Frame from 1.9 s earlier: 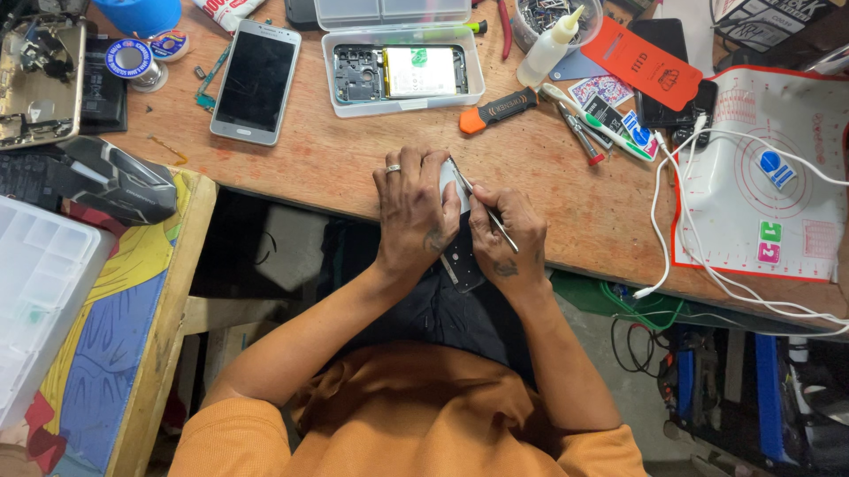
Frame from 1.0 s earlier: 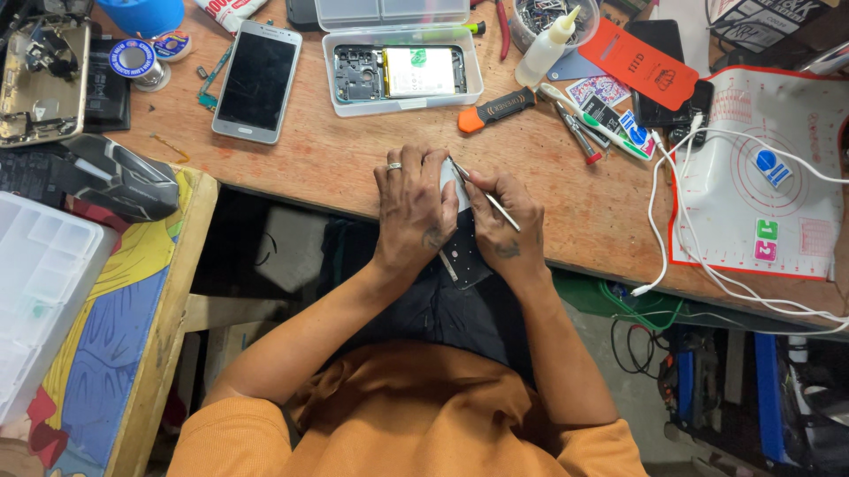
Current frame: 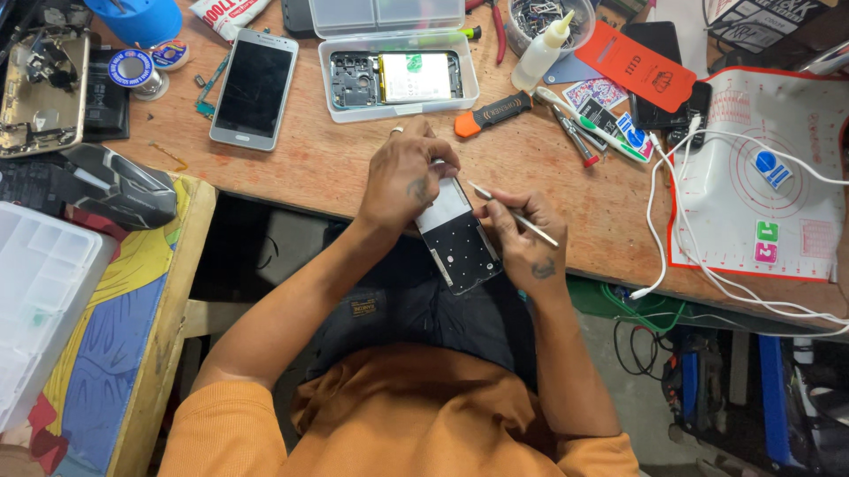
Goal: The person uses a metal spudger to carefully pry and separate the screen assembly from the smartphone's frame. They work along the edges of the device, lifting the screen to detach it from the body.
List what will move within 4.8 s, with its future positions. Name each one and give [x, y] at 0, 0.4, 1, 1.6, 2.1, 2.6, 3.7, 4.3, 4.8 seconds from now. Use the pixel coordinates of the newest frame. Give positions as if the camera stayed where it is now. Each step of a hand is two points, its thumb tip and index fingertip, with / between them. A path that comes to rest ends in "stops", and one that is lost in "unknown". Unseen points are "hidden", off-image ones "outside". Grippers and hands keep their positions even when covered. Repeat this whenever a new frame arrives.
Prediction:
thin metal spudger: [516, 216] [499, 233] [502, 232] [501, 227] [505, 226] [506, 227] [507, 226] [492, 203] [485, 201]
left hand: [446, 170]/[453, 164] [448, 154]/[442, 157] [441, 167]/[448, 159] [453, 160]/[449, 159] [450, 156]/[451, 150] [441, 164]/[444, 158] [438, 144]/[437, 139] [446, 169]/[442, 150] [445, 171]/[443, 151]
right hand: [494, 206]/[491, 198] [476, 217]/[477, 207] [479, 214]/[479, 207] [479, 213]/[479, 205] [478, 211]/[479, 204] [483, 212]/[483, 205] [484, 212]/[485, 205] [475, 189]/[479, 180] [469, 184]/[473, 178]

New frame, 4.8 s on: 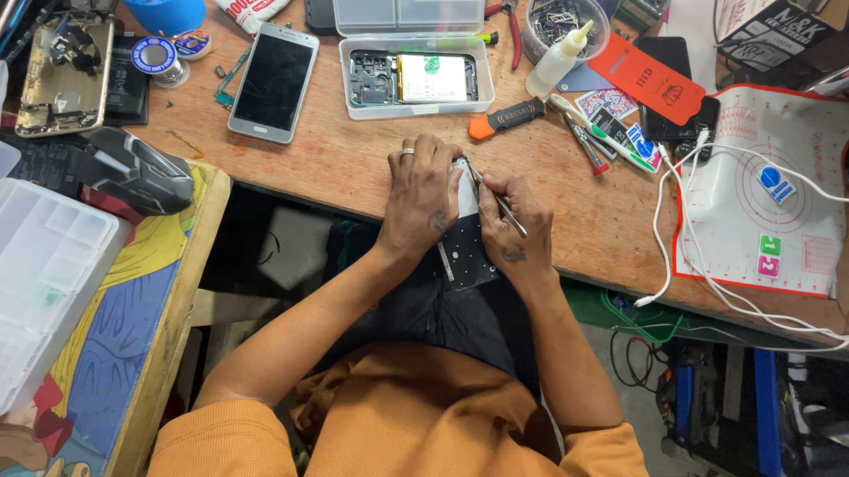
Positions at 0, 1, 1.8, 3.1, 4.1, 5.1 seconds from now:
thin metal spudger: [499, 203] [518, 185] [497, 199] [523, 194] [525, 197] [554, 189]
left hand: [461, 172]/[459, 152] [461, 174]/[459, 153] [458, 168]/[458, 147] [468, 161]/[473, 151] [464, 141]/[474, 133] [484, 179]/[457, 159]
right hand: [484, 185]/[488, 180] [494, 169]/[491, 168] [485, 179]/[490, 172] [504, 177]/[502, 171] [503, 183]/[504, 176] [539, 181]/[538, 159]

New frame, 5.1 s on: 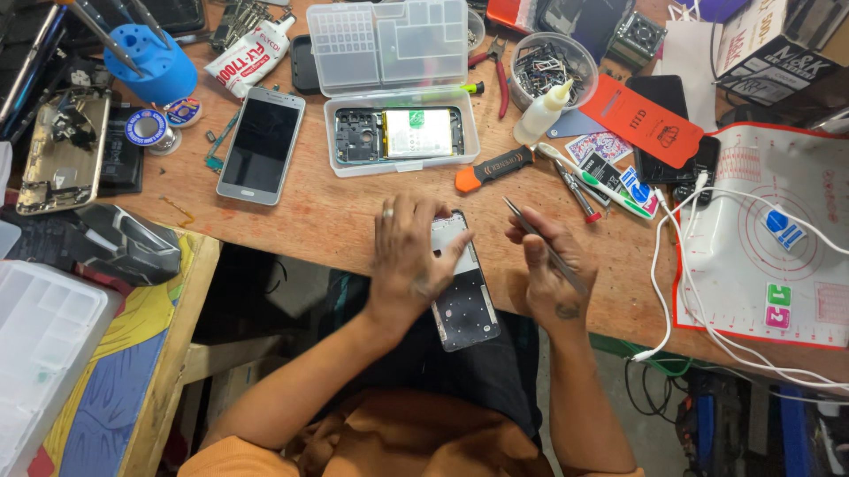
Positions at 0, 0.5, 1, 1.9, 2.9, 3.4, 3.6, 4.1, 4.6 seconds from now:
thin metal spudger: [544, 245] [514, 251] [504, 264] [506, 256] [502, 261] [493, 267] [495, 266] [510, 262] [494, 271]
left hand: [470, 237]/[442, 218] [477, 267]/[453, 204] [471, 264]/[456, 209] [470, 263]/[458, 208] [474, 264]/[459, 207] [474, 253]/[459, 208] [471, 259]/[456, 210] [478, 258]/[454, 202] [457, 230]/[443, 193]
right hand: [527, 238]/[527, 213] [486, 238]/[493, 229] [481, 244]/[489, 239] [480, 238]/[490, 233] [482, 235]/[489, 235] [475, 245]/[481, 237] [476, 245]/[480, 237] [483, 245]/[494, 240] [480, 250]/[483, 241]

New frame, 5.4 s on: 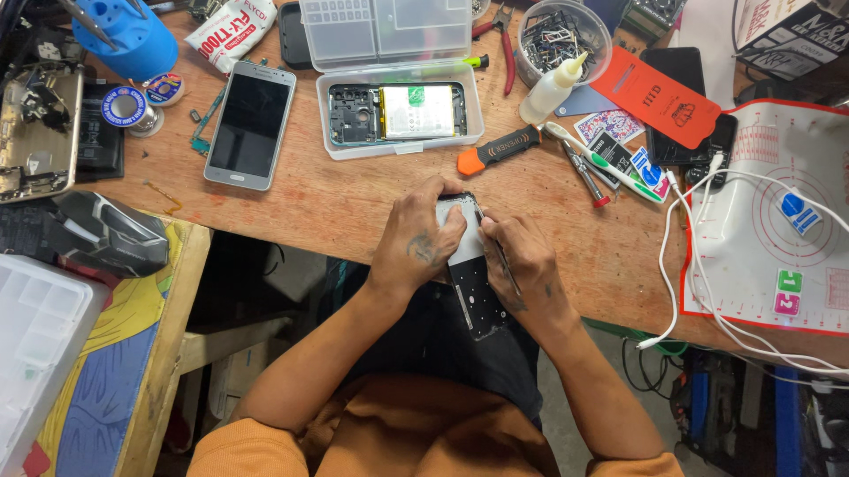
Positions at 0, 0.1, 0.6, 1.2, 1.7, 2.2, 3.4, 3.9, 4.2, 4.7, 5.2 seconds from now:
thin metal spudger: [501, 256] [502, 254] [507, 249] [505, 240] [508, 231] [512, 237] [513, 240] [518, 238] [518, 234] [537, 226] [539, 233]
left hand: [458, 206]/[456, 190] [458, 206]/[456, 192] [458, 205]/[454, 188] [456, 208]/[457, 190] [457, 198]/[457, 179] [410, 199]/[421, 177] [444, 317]/[456, 306] [390, 326]/[418, 316] [388, 254]/[398, 248] [474, 211]/[478, 188] [476, 194]/[472, 197]
right hand: [482, 230]/[488, 228] [482, 231]/[489, 225] [485, 229]/[490, 221] [484, 222]/[489, 214] [486, 212]/[496, 208] [487, 218]/[496, 208] [488, 221]/[497, 216] [490, 220]/[499, 213] [489, 214]/[498, 208] [512, 208]/[507, 211] [516, 214]/[514, 216]

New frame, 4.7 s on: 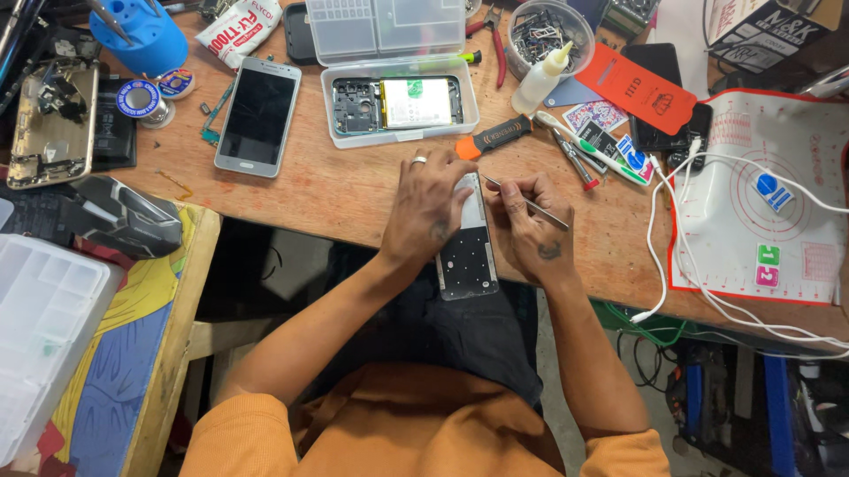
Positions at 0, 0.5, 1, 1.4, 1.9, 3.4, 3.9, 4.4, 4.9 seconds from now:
thin metal spudger: [528, 203] [531, 208] [514, 224] [497, 230] [482, 219] [502, 219] [514, 215] [489, 226] [515, 192]
left hand: [469, 188]/[473, 166] [471, 175]/[467, 178] [449, 164]/[452, 166] [452, 192]/[449, 180] [457, 192]/[451, 182] [455, 189]/[455, 173] stops
right hand: [504, 186]/[500, 191] [509, 190]/[507, 193] [491, 204]/[497, 198] [476, 210]/[483, 204] [478, 217]/[472, 201] [480, 202]/[487, 197] [487, 199]/[493, 198] [472, 201]/[480, 202] [489, 187]/[487, 190]

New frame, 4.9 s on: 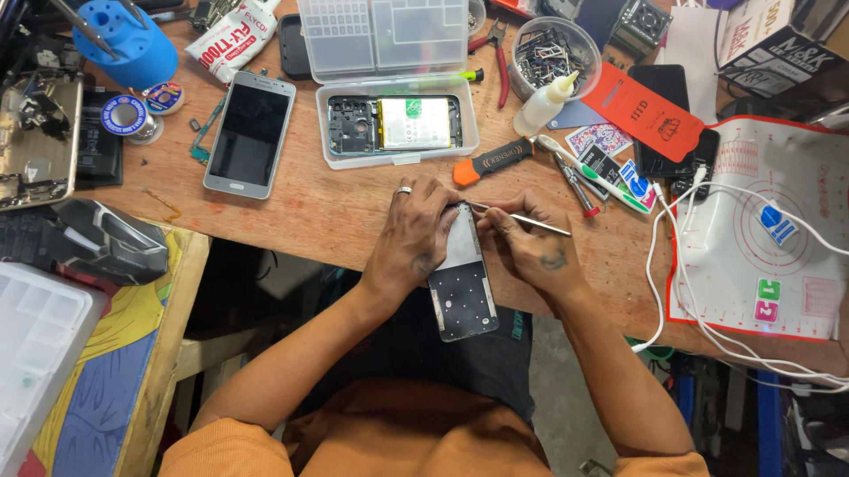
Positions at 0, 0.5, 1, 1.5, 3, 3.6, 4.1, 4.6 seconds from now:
thin metal spudger: [520, 219] [515, 242] [499, 256] [492, 259] [493, 258] [484, 257] [502, 242] [510, 241]
right hand: [493, 211]/[490, 214] [490, 225]/[496, 225] [482, 231]/[493, 233] [475, 236]/[482, 233] [476, 231]/[480, 225] [474, 246]/[481, 235] [481, 225]/[484, 217] [486, 224]/[492, 220]

